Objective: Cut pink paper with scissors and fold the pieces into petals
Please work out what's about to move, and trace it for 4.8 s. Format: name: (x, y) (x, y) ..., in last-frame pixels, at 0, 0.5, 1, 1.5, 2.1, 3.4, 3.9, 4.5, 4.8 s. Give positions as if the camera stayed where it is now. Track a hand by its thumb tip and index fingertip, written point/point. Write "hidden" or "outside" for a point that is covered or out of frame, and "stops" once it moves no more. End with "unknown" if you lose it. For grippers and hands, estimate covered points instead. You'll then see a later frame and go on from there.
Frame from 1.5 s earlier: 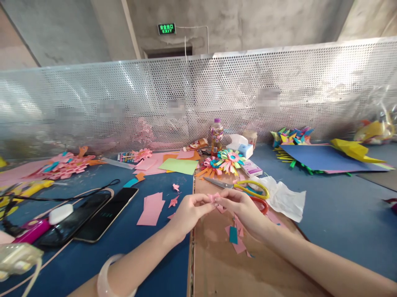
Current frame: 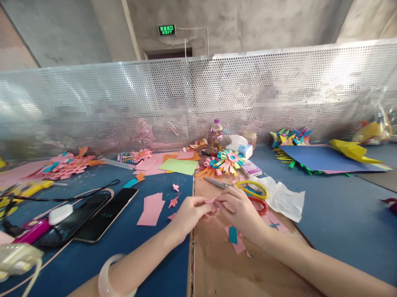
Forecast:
right hand: (218, 201)/(215, 203) (220, 203)/(215, 202) (223, 198)/(215, 195) (218, 199)/(219, 206) (217, 201)/(218, 207) (221, 209)/(210, 205) (219, 198)/(215, 204) (217, 201)/(219, 208) (217, 199)/(214, 201)

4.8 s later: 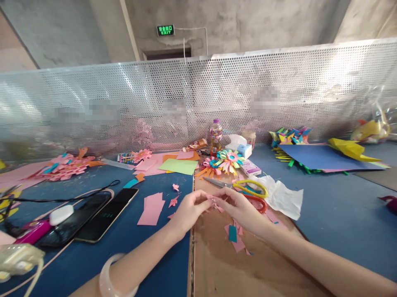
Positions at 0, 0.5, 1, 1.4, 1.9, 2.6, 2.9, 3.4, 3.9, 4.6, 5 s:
left hand: (216, 200)/(215, 203) (213, 199)/(215, 197) (212, 200)/(214, 199) (213, 199)/(214, 200) (214, 199)/(215, 200) (216, 200)/(214, 204) (217, 202)/(216, 210) stops
right hand: (217, 198)/(214, 201) (216, 201)/(214, 203) (218, 203)/(215, 206) (218, 203)/(216, 206) stops

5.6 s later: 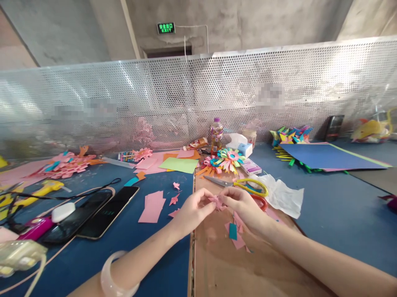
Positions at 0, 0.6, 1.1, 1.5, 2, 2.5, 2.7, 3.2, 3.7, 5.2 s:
right hand: (220, 198)/(220, 203) (220, 197)/(219, 204) (219, 199)/(218, 204) (221, 201)/(219, 205) (220, 202)/(216, 200) (218, 208)/(216, 204) (219, 205)/(217, 204) stops

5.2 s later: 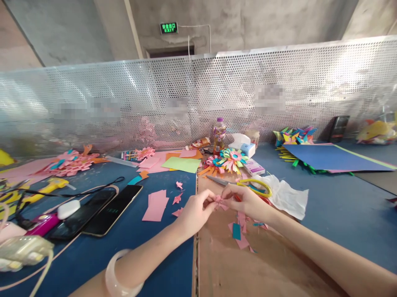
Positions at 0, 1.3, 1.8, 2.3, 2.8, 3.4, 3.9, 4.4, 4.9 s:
right hand: (222, 202)/(223, 202) (221, 202)/(220, 203) (221, 202)/(220, 197) (223, 203)/(213, 195) (224, 204)/(213, 195) (224, 202)/(216, 199) stops

